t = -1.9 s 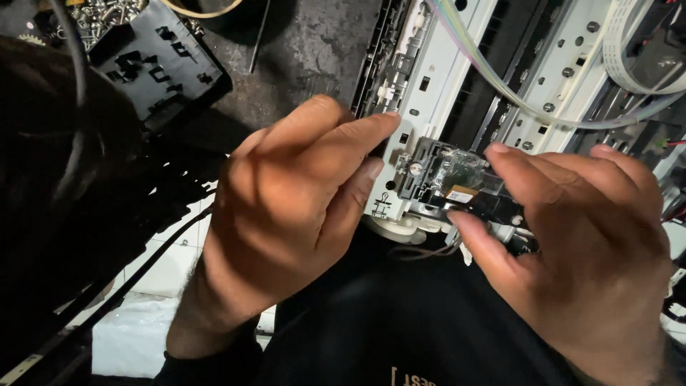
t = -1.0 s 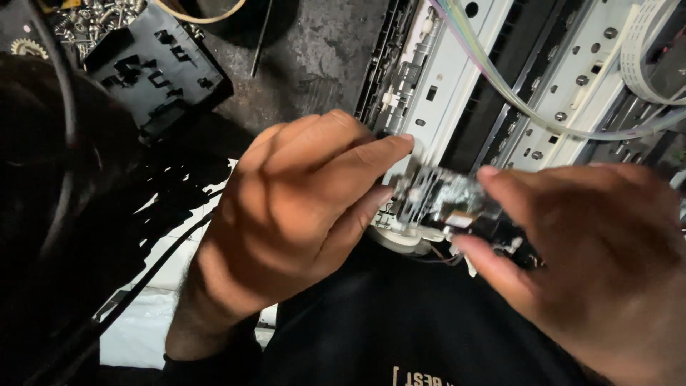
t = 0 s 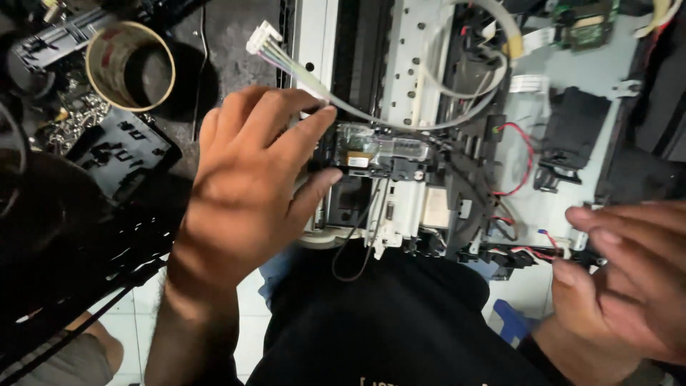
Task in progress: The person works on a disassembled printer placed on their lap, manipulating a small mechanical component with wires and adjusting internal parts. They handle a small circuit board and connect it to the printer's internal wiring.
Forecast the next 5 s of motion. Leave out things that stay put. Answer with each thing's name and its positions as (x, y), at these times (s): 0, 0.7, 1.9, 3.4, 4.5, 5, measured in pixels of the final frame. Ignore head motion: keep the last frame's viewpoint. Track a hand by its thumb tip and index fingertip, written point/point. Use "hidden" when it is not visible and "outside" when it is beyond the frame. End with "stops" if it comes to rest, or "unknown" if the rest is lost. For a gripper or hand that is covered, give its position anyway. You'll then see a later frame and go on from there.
left hand: (341, 175)/(329, 110) (273, 287)/(258, 304) (283, 270)/(281, 267) (280, 266)/(280, 263) (278, 267)/(278, 267) (281, 267)/(275, 268)
right hand: (565, 257)/(604, 234) outside (637, 137)/(656, 129) outside outside outside

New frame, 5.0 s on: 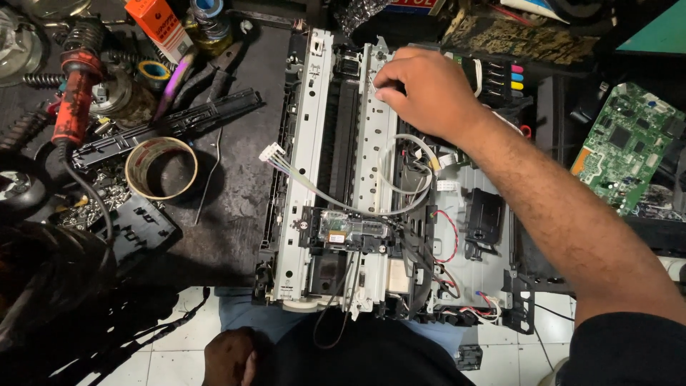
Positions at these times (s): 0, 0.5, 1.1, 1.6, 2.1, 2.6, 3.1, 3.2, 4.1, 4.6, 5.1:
small thin metal spring: hidden hidden hidden hidden hidden (629, 315) (549, 286) (545, 285) hidden hidden hidden
left hand: (254, 352)/(247, 354) (253, 351)/(248, 354) (252, 351)/(252, 350) (252, 351)/(254, 348) (251, 351)/(249, 346) (254, 331)/(237, 298) (199, 310)/(212, 307) (217, 309)/(225, 294) (188, 286)/(196, 263) (245, 288)/(253, 281) (252, 278)/(256, 261)
right hand: (380, 93)/(378, 89) (381, 86)/(380, 94) (380, 93)/(379, 89) (392, 86)/(386, 95) (422, 78)/(425, 79) (619, 324)/(642, 277) (550, 290)/(548, 276) (545, 286)/(545, 275) (512, 228)/(525, 235) (534, 233)/(521, 216) (517, 224)/(538, 216)

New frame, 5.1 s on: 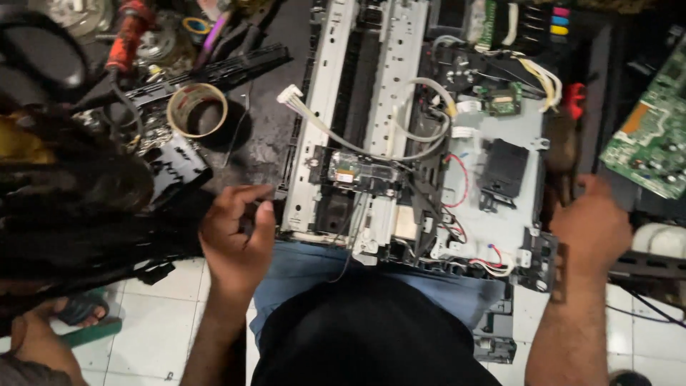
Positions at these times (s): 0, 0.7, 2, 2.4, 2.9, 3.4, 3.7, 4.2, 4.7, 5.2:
disassembled printer chassis: (423, 139) (423, 139) (381, 180) (381, 160) (390, 172) (395, 204) (407, 213) (411, 200) (404, 166) (415, 158)
left hand: (263, 204)/(268, 190) (298, 156)/(289, 140) (298, 124)/(283, 112) (312, 72)/(297, 78) (298, 78)/(297, 80) (304, 96)/(303, 109) (315, 82)/(286, 101) unknown
right hand: (554, 192)/(580, 183) (561, 172)/(570, 213) (471, 259)/(493, 264) (447, 241)/(465, 247) (449, 257)/(479, 273) (427, 316)/(461, 344) (435, 332)/(456, 356) (433, 317)/(453, 352) (387, 302)/(399, 321) (380, 291)/(374, 308)

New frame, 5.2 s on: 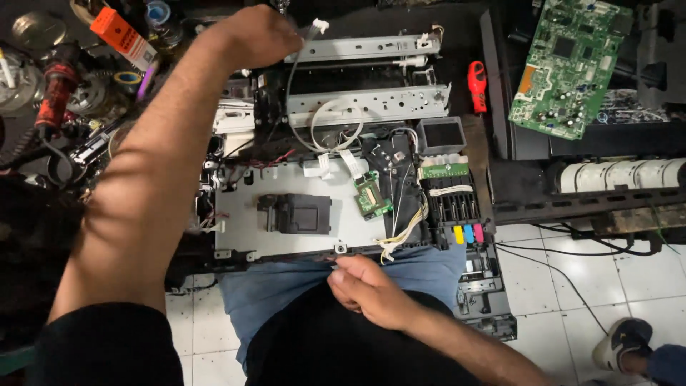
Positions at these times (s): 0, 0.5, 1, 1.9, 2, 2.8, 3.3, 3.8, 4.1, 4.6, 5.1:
small thin metal spring: hidden hidden hidden hidden hidden (459, 193) (447, 170) (445, 168) (434, 158) (432, 147) (402, 95)
left hand: (299, 41)/(288, 56) (271, 49)/outside (220, 299)/(161, 272) (195, 318)/(138, 307) (139, 313)/(169, 306) (450, 195)/(452, 205) (442, 175)/(443, 188) (452, 177)/(457, 173) (432, 163)/(428, 188) (435, 162)/(436, 159) (367, 111)/(363, 115)
right hand: (333, 274)/(333, 292) (435, 332)/(408, 311) (452, 270)/(477, 290) (548, 262)/(515, 222) (572, 217)/(554, 198) (548, 187)/(473, 167) (450, 169)/(453, 161) (459, 164)/(455, 165) (443, 151)/(440, 154) (445, 136)/(444, 129) (424, 94)/(418, 86)

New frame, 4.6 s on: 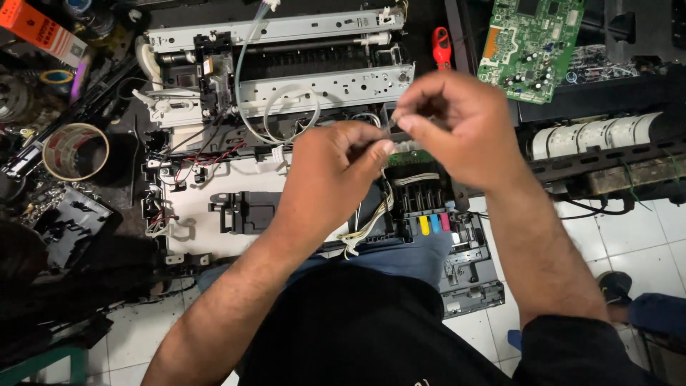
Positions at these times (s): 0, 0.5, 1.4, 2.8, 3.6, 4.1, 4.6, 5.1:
small thin metal spring: (390, 130) (361, 72) hidden hidden hidden hidden hidden (370, 82)
left hand: (393, 146)/(395, 142) (326, 93)/(321, 97) (333, 93)/(346, 87) (344, 82)/(343, 62) (340, 87)/(346, 67) (338, 86)/(346, 68) (346, 70)/(348, 74) (342, 85)/(352, 86)
right hand: (403, 116)/(400, 109) (384, 70)/(377, 61) (398, 65)/(379, 63) (391, 75)/(376, 68) (391, 78)/(403, 86) (394, 73)/(408, 81) (399, 79)/(398, 79) (381, 80)/(383, 79)

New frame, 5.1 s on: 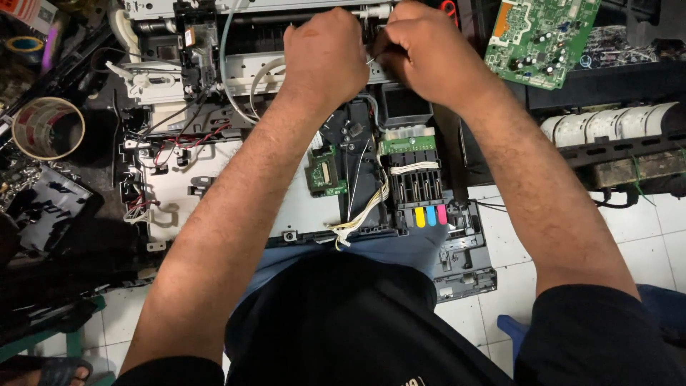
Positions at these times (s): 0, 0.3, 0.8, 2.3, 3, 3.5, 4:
left hand: (339, 61)/(350, 62) (336, 67)/(346, 65) (341, 61)/(343, 62) (338, 70)/(348, 65) (346, 61)/(352, 54) (351, 50)/(352, 43) (225, 258)/(202, 230)
right hand: (382, 56)/(384, 56) (382, 58)/(381, 56) (378, 58)/(382, 57) (389, 64)/(375, 67) (398, 68)/(372, 71) (390, 68)/(369, 69) (537, 114)/(520, 84)

